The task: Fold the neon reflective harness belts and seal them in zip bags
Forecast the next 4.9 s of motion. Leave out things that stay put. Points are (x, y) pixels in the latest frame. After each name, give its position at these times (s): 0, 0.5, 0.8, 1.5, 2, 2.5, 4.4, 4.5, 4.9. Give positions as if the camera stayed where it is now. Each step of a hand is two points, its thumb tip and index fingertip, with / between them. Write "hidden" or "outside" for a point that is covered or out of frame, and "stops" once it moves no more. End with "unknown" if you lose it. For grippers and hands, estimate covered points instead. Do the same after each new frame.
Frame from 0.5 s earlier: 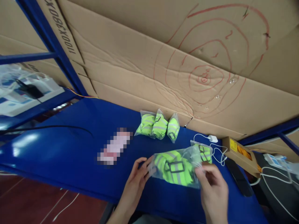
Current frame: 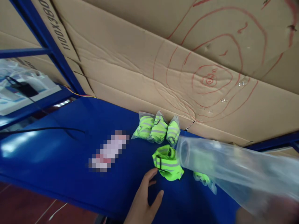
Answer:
neon reflective belt with black buckle: (167, 163) (170, 159) (185, 163) (194, 149) (189, 149) stops
clear zip bag: (201, 184) (226, 187) (219, 147) (217, 141) stops
neon reflective harness belt: (203, 172) (203, 172) (203, 172) (195, 175) (187, 178) (182, 169) (195, 183) stops
clear zip bag: (205, 175) (205, 175) (205, 175) (197, 176) (189, 176) (184, 172) hidden (233, 148) (240, 158)
zip bag with folded neon belt: (173, 132) (173, 132) (173, 132) (173, 132) (173, 132) (173, 132) (173, 132) (173, 132) (177, 127)
left hand: (159, 187)/(155, 170) (166, 171)/(164, 152) (180, 166)/(175, 152) (194, 173)/(203, 166) (171, 177)/(171, 184) (186, 191)/(182, 198) (169, 183)/(172, 173) (171, 160)/(175, 151) (177, 130)/(179, 120)

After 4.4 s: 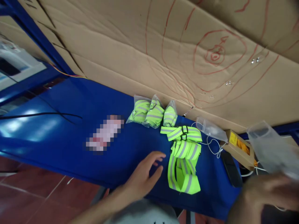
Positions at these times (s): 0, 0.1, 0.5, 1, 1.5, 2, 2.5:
neon reflective harness belt: (184, 166) (184, 166) (185, 164) (193, 146) (193, 149) stops
clear zip bag: hidden (229, 136) (233, 145) stops
zip bag with folded neon belt: (170, 115) (170, 115) (174, 113) (156, 156) (159, 161) (158, 158) (159, 161)
left hand: (161, 164)/(165, 155) (164, 145)/(169, 136) (173, 116)/(177, 105) (146, 161)/(147, 147) (167, 177)/(165, 172) (166, 179)/(167, 179) (163, 180)/(164, 184)

